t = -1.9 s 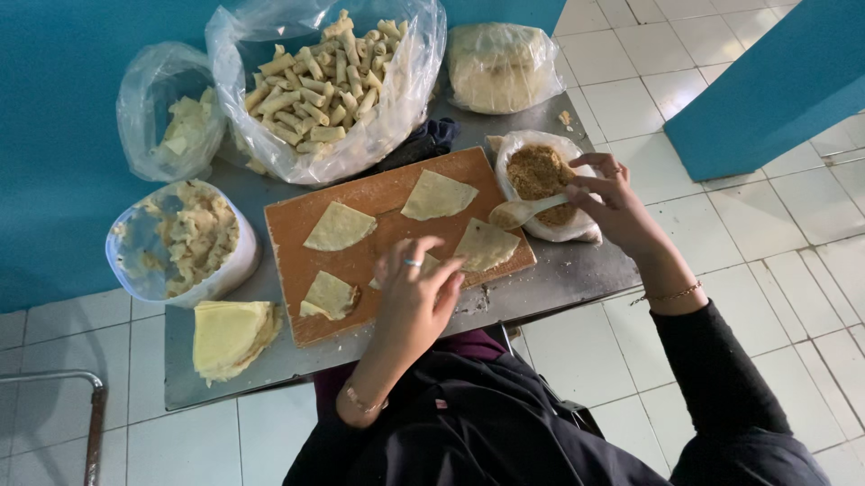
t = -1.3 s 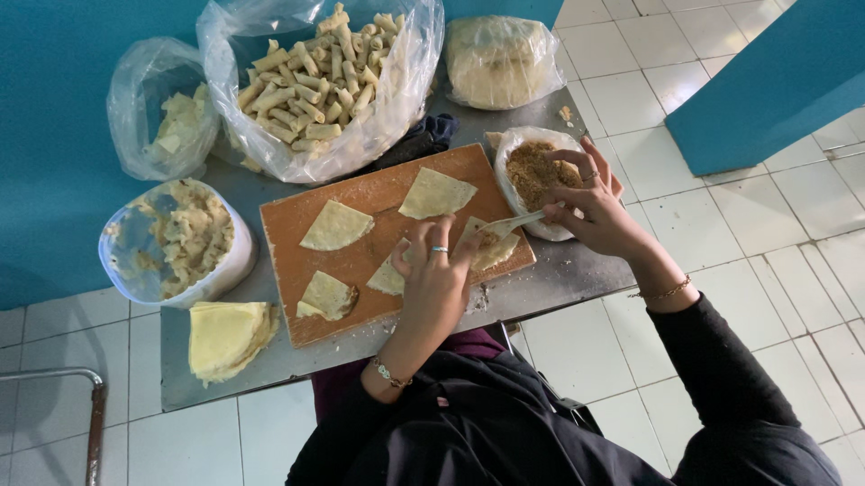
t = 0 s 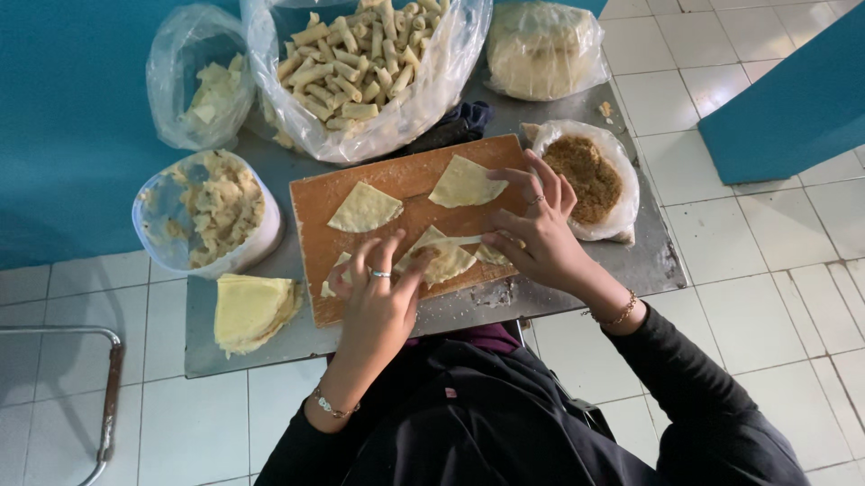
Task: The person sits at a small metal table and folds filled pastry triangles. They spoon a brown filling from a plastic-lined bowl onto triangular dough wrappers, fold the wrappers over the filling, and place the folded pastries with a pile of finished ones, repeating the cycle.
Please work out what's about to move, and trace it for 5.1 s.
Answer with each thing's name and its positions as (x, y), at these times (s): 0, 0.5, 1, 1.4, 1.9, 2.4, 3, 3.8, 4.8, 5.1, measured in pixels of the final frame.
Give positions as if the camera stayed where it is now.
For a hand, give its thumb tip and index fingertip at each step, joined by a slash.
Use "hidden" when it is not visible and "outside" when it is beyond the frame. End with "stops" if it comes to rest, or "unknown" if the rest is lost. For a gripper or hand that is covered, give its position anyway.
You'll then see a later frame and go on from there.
pale plastic spoon: (457, 242) (465, 249) (479, 241) (620, 179) (613, 177) (528, 158) (493, 161) (494, 153) (395, 188) (395, 188)
left hand: (415, 287)/(428, 257) (411, 292)/(438, 268) (434, 281)/(439, 263) (446, 259)/(429, 264) (443, 240)/(445, 226) (447, 213)/(452, 203) (450, 203)/(465, 169) (429, 209)/(440, 186) (343, 240)/(362, 202) (345, 242)/(366, 203)
right hand: (484, 241)/(490, 232) (496, 255)/(502, 245) (524, 249)/(530, 237) (660, 205)/(665, 216) (659, 174)/(659, 185) (568, 140)/(564, 139) (521, 148)/(528, 152) (526, 133)/(526, 135) (417, 177)/(419, 172) (414, 176)/(416, 171)

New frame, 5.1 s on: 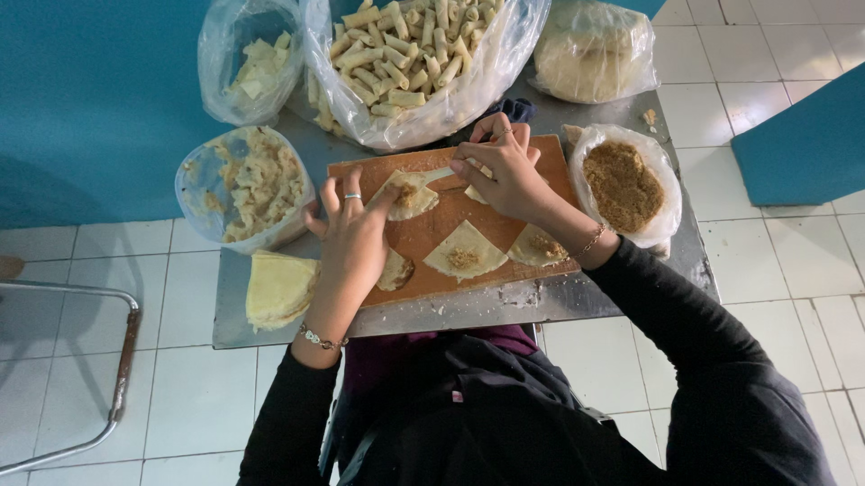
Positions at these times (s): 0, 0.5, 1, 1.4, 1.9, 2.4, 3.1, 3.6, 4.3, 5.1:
pale plastic spoon: (427, 178) (427, 172) (402, 241) (399, 254) (401, 259) (408, 259) (489, 215) (635, 175) (642, 181) (642, 181)
left hand: (371, 229)/(396, 191) (364, 226)/(385, 193) (343, 287)/(363, 259) (361, 293)/(385, 268) (365, 285)/(381, 269) (360, 294)/(373, 267) (372, 264)/(366, 268) (421, 257)/(406, 249) (436, 255)/(432, 252) (459, 246)/(464, 230)
right hand: (448, 168)/(451, 163) (455, 154)/(458, 151) (441, 233)/(446, 229) (441, 263)/(438, 253) (446, 270)/(446, 260) (451, 276)/(451, 264) (548, 236)/(545, 235) (676, 196)/(677, 203) (496, 261)/(506, 245) (488, 256)/(502, 229)

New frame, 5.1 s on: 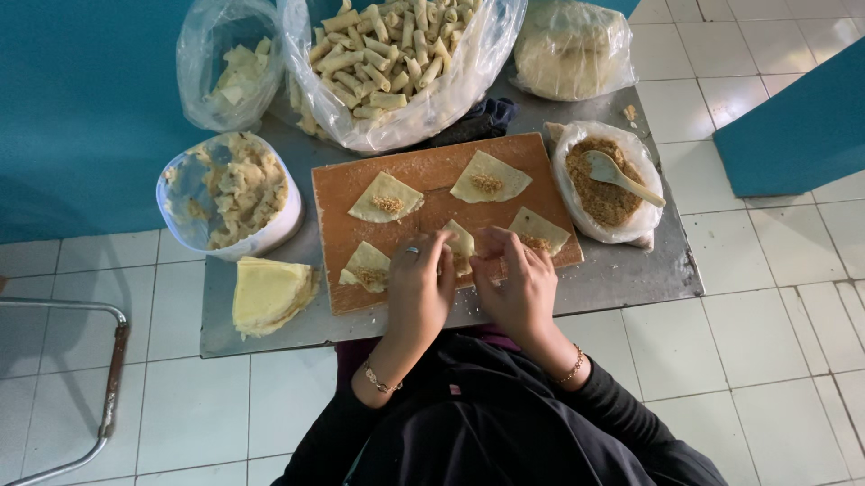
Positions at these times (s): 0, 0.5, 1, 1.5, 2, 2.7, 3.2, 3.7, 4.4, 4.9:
triangular dough wrapper: (458, 247) (455, 246) (452, 243) (451, 239) (452, 240) (448, 236) (449, 233) (450, 229) (448, 220) (444, 209)
left hand: (446, 250)/(450, 233) (449, 261)/(457, 242) (453, 281)/(451, 255) (448, 252)/(446, 244) (444, 266)/(442, 252) (437, 255)/(444, 241) (442, 248)/(440, 245) (434, 249)/(441, 232) (432, 238)/(435, 218) (385, 254)/(393, 223)
right hand: (476, 258)/(488, 230) (468, 263)/(466, 230) (468, 261)/(461, 228) (464, 252)/(462, 247) (465, 268)/(460, 248) (458, 250)/(455, 243) (455, 251)/(453, 240) (455, 248)/(451, 233) (465, 239)/(450, 213) (451, 215)/(442, 197)

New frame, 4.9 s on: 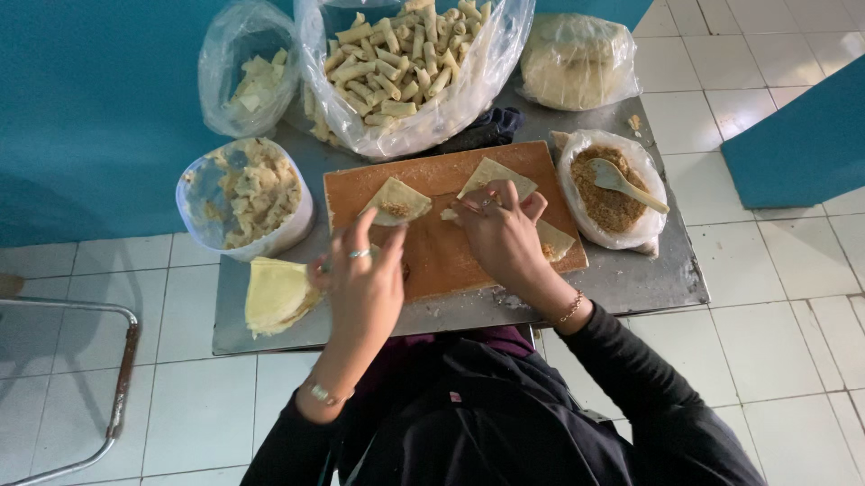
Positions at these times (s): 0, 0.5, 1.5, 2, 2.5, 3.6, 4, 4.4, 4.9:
triangular dough wrapper: (453, 215) (373, 21) hidden hidden hidden hidden hidden hidden hidden
triangular dough wrapper: (371, 269) (371, 269) (368, 271) (366, 271) (366, 266) (361, 262) stops
left hand: (395, 258)/(403, 228) (348, 278)/(343, 264) (365, 279)/(352, 278) (360, 279)/(352, 272) (368, 279)/(365, 247) (370, 280)/(366, 264) (367, 279)/(359, 272) (369, 288)/(362, 278) (363, 280)/(359, 271)
right hand: (460, 221)/(451, 203) (353, 35)/outside (395, 276)/(403, 266) (397, 275)/(396, 241) (392, 280)/(389, 239) (390, 277)/(372, 249) (382, 275)/(373, 267) (392, 276)/(373, 264) (379, 272)/(373, 264)

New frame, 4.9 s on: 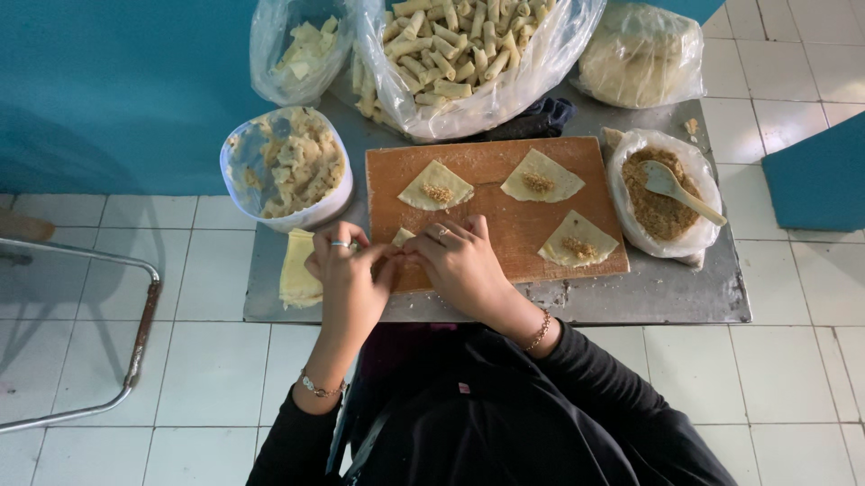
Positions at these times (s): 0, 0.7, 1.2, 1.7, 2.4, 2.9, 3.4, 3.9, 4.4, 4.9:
triangular dough wrapper: (401, 242) (404, 241) (405, 240) (399, 235) (391, 226) (381, 218) hidden hidden hidden hidden
left hand: (397, 262)/(394, 253) (399, 255)/(393, 252) (396, 252)/(390, 247) (385, 262)/(392, 234) (362, 250)/(377, 211) (327, 233)/(338, 199) (372, 233)/(385, 207) (497, 247)/(493, 238) (548, 258)/(536, 240) (577, 240)/(583, 217)
right hand: (415, 257)/(410, 248) (418, 258)/(410, 249) (424, 260)/(405, 241) (427, 267)/(409, 234) (415, 248)/(398, 215) (391, 227)/(387, 211) (387, 2)/outside (599, 212)/(601, 185) (604, 249)/(611, 243) (600, 249)/(615, 218)

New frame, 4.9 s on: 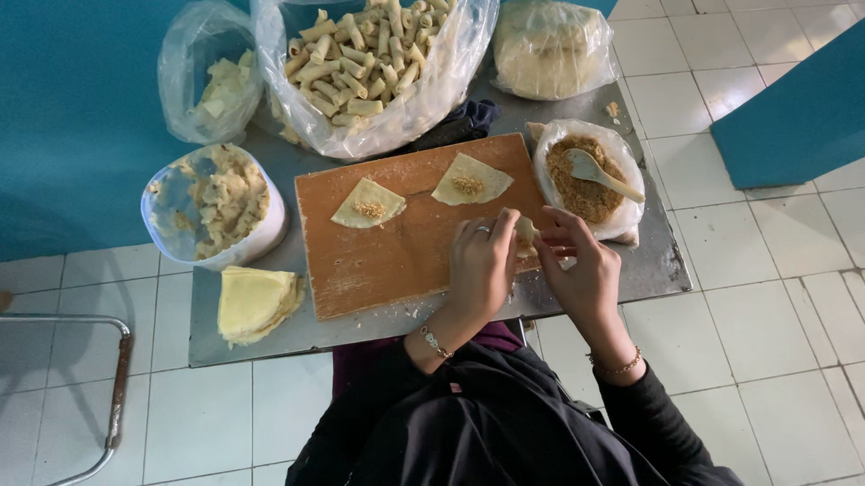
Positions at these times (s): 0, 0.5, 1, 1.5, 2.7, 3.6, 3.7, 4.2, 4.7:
triangular dough wrapper: (524, 235) (517, 231) (516, 234) (518, 235) (511, 229) (509, 224) (510, 224) (509, 221) (504, 214)
left hand: (514, 233)/(515, 211) (515, 251)/(525, 224) (509, 255)/(515, 235) (505, 260)/(511, 245) (508, 250)/(506, 233) (493, 246)/(501, 225) (500, 241)/(500, 228) (491, 240)/(500, 227) (490, 240)/(495, 220)
right hand: (538, 238)/(547, 207) (533, 245)/(539, 202) (536, 256)/(526, 204) (532, 264)/(528, 227) (522, 254)/(517, 235) (520, 243)/(516, 231) (515, 245)/(512, 233) (519, 242)/(519, 226) (533, 244)/(510, 211)

